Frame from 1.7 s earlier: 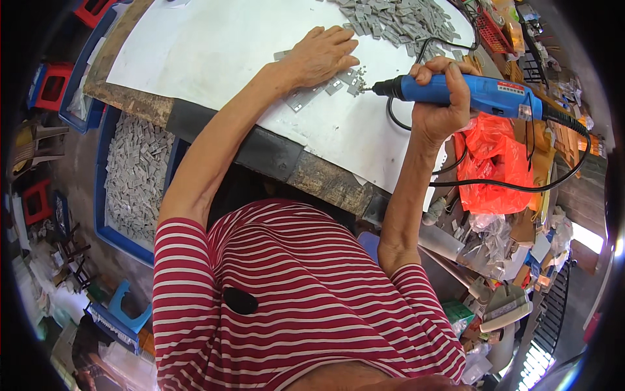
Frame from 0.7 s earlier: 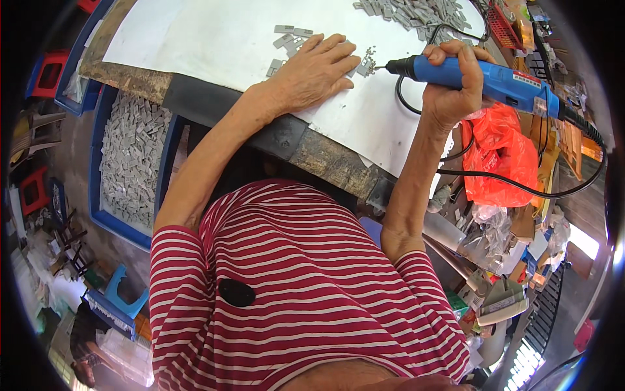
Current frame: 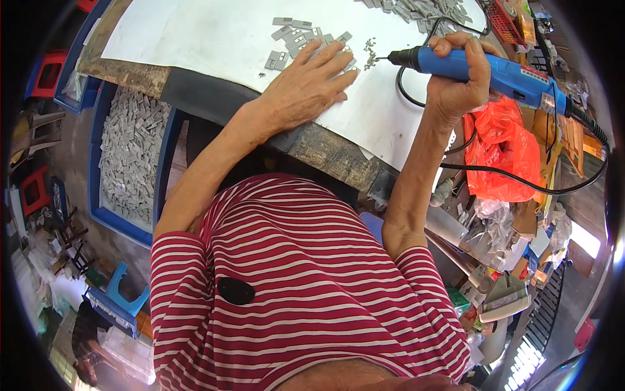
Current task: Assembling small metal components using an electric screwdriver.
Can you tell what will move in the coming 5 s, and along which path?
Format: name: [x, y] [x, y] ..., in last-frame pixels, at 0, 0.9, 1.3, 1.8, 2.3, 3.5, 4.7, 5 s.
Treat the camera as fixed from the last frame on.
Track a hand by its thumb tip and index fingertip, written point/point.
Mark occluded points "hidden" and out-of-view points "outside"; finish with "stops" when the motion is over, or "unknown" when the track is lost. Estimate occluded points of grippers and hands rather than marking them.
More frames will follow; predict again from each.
blue electric screwdriver: [483, 72] [451, 54] [449, 59] [447, 56] [441, 59] [441, 58] [421, 37] [413, 36]
left hand: [340, 93]/[355, 72] [324, 90]/[321, 80] [334, 87]/[325, 71] [331, 81]/[323, 71] [329, 81]/[325, 73] [324, 81]/[322, 71] stops
right hand: [470, 43]/[475, 42] [422, 30]/[425, 22] [435, 33]/[436, 24] [436, 32]/[437, 25] [424, 39]/[420, 22] [425, 36]/[421, 25] [383, 22]/[381, 13] [369, 21]/[370, 13]

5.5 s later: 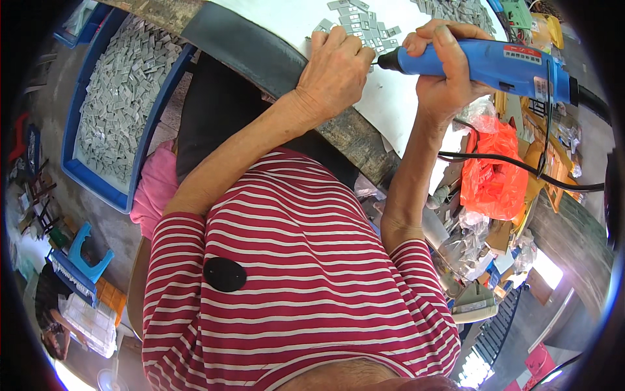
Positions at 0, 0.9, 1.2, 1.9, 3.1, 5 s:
blue electric screwdriver: [482, 63] [479, 59] [477, 54] [485, 87] [506, 94] [491, 91]
left hand: [362, 68]/[367, 59] [363, 67]/[365, 62] [362, 70]/[365, 61] [364, 77]/[366, 71] [366, 82]/[372, 74] [383, 68]/[383, 61]
right hand: [444, 32]/[450, 26] [423, 32]/[426, 27] [423, 35]/[430, 26] [427, 72]/[443, 46] [484, 62]/[492, 63] [509, 82]/[504, 75]

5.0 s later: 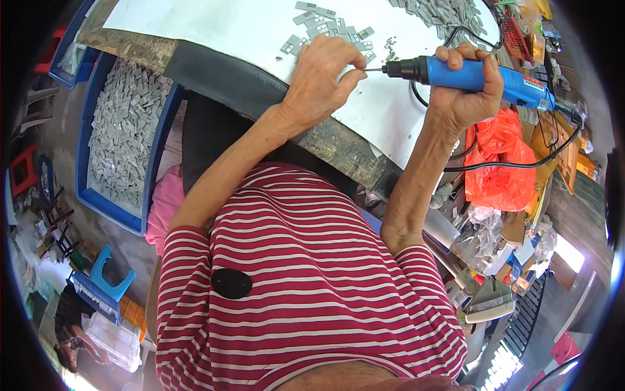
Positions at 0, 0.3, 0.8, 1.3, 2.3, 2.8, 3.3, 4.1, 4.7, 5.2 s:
blue electric screwdriver: [474, 77] [473, 76] [472, 75] [470, 75] [469, 76] [466, 73] [467, 74] [468, 72] [454, 63] [446, 59]
small grey metal plate: hidden hidden hidden hidden [309, 68] [310, 67] [320, 74] [340, 84] stops
left hand: [359, 74]/[357, 66] [357, 74]/[354, 68] [355, 73]/[352, 68] [355, 73]/[352, 66] [296, 66]/[301, 57] [307, 78]/[304, 68] [314, 75]/[317, 65] [335, 87]/[337, 75] stops
right hand: [492, 64]/[485, 56] [492, 65]/[486, 57] [488, 61]/[486, 51] [484, 59]/[484, 50] [480, 57]/[482, 49] [469, 52]/[472, 43] [466, 51]/[469, 43] [451, 45]/[457, 38] [413, 39]/[412, 26] [405, 36]/[403, 23]

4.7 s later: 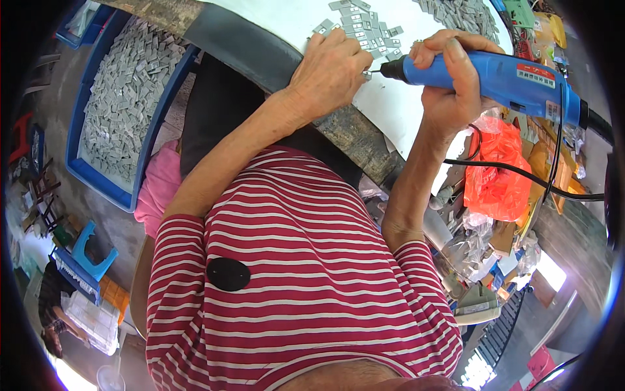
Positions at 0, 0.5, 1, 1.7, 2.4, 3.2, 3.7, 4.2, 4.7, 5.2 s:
blue electric screwdriver: [488, 76] [482, 71] [479, 70] [479, 59] [478, 68] [498, 88] [490, 84] [488, 85] [494, 93] [492, 92]
right hand: [456, 48]/[456, 35] [450, 42]/[449, 31] [442, 39]/[446, 30] [419, 37]/[423, 28] [426, 52]/[439, 31] [480, 59]/[480, 51] [469, 54]/[472, 48] [490, 66]/[491, 58] [513, 86]/[511, 73] [512, 86]/[505, 69]

